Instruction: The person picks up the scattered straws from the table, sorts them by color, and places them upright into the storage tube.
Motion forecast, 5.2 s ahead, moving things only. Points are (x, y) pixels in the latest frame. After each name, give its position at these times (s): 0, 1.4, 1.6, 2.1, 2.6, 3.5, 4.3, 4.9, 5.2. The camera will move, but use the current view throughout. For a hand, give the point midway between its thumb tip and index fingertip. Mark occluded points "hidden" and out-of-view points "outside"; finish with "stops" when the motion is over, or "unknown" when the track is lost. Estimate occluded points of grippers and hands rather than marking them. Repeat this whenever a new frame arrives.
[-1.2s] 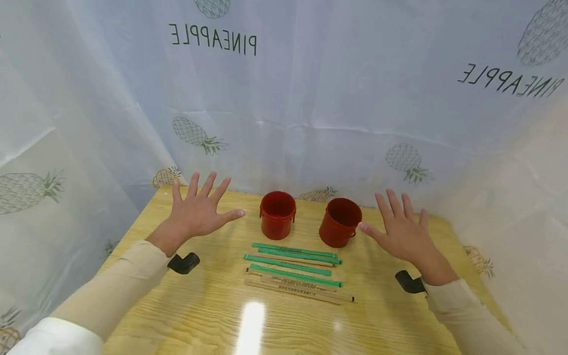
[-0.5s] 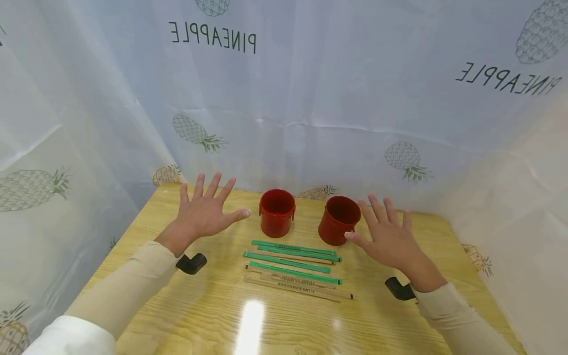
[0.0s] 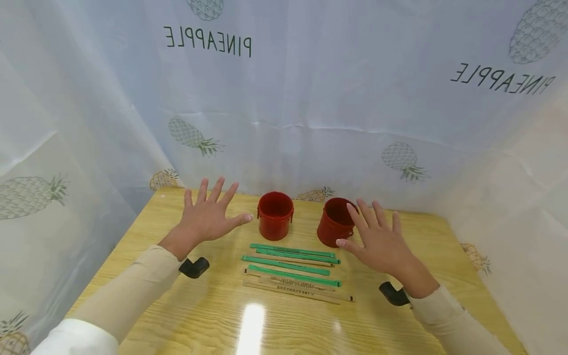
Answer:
right hand: (345, 225) (315, 239) (312, 241) (301, 247) unknown

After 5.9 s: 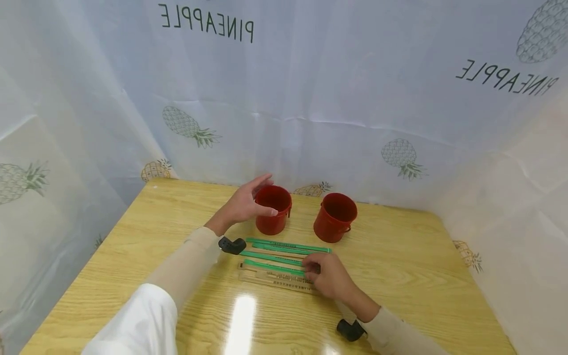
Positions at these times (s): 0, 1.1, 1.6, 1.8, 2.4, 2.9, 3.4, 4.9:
brown paper-wrapped straw: (285, 275) (284, 275) (303, 250) (320, 232) (328, 192) (309, 172) (275, 168) (256, 196)
right hand: (303, 274) (304, 282) (322, 272) (329, 258) (321, 224) (302, 203) (273, 195) (289, 228)

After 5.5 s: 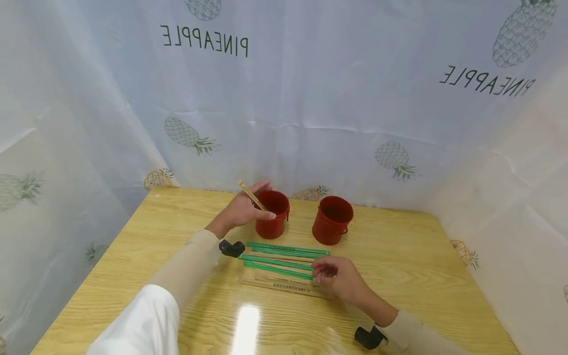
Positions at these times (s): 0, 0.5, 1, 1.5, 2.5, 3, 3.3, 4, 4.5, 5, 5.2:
brown paper-wrapped straw: (299, 284) (299, 284) (297, 289) (306, 261) (297, 198) (284, 179) (275, 179) (254, 195) (258, 200) stops
right hand: (313, 277) (311, 288) (309, 294) (320, 273) (298, 213) (280, 192) (272, 188) (263, 200) (273, 209) (290, 245) (295, 263)

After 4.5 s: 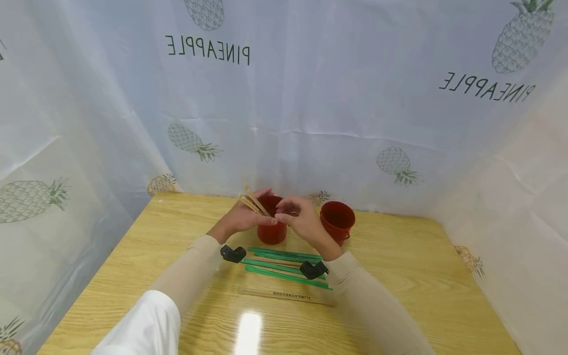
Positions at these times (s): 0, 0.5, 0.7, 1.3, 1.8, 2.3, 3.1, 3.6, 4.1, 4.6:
brown paper-wrapped straw: (286, 295) (286, 295) (286, 295) (286, 295) (286, 295) (286, 299) (305, 244) (299, 212) (284, 182) (272, 173)
right hand: (275, 213) (291, 249) (297, 268) (307, 297) (308, 300) (307, 304) (311, 270) (302, 240) (285, 210) (273, 197)

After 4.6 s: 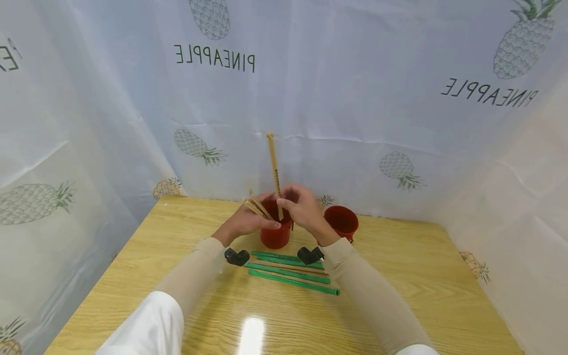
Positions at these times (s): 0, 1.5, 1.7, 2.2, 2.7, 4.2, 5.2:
brown paper-wrapped straw: (276, 177) (264, 206) stops
brown paper-wrapped straw: (290, 266) (290, 266) (290, 266) (290, 266) (292, 266) (292, 176) (265, 205)
right hand: (277, 201) (297, 243) (303, 256) (307, 267) (305, 271) (288, 199) (277, 214)

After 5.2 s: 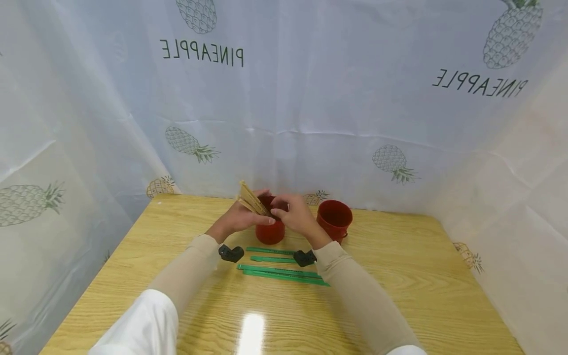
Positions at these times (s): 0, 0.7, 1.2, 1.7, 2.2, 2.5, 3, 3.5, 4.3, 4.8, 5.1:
left hand: (272, 206) (266, 207) (259, 224) (259, 238) (270, 247) (285, 247) (313, 228) (332, 207) stops
right hand: (270, 210) (296, 225) (314, 237) (326, 246) (330, 250) (329, 252) (327, 255) (323, 258) (318, 263) (306, 271) (302, 273)

